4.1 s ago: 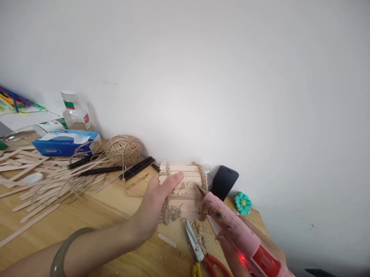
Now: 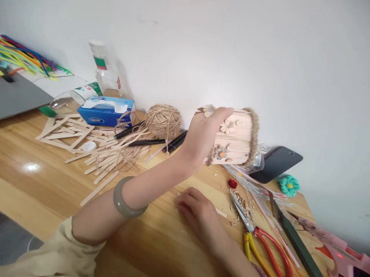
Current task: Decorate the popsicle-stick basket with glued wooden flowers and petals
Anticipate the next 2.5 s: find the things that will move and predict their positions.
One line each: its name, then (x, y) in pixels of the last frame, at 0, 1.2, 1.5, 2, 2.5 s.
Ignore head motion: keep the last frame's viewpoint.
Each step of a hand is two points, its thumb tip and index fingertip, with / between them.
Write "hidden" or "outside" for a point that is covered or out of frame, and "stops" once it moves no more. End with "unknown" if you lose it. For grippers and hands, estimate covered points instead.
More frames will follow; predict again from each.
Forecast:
popsicle-stick basket with twine trim: (227, 137) (265, 182) (270, 188) (262, 196) (259, 195)
small wooden petal: hidden (309, 185) (293, 188) (290, 190) (279, 190)
left hand: (234, 109)/(234, 120) (280, 159)/(275, 166) (286, 166)/(276, 172) (276, 173)/(279, 177) (279, 176)/(277, 173)
right hand: (182, 206)/(174, 210) (319, 188)/(313, 189) (305, 190)/(301, 188) (305, 193)/(295, 199) (291, 193)/(284, 197)

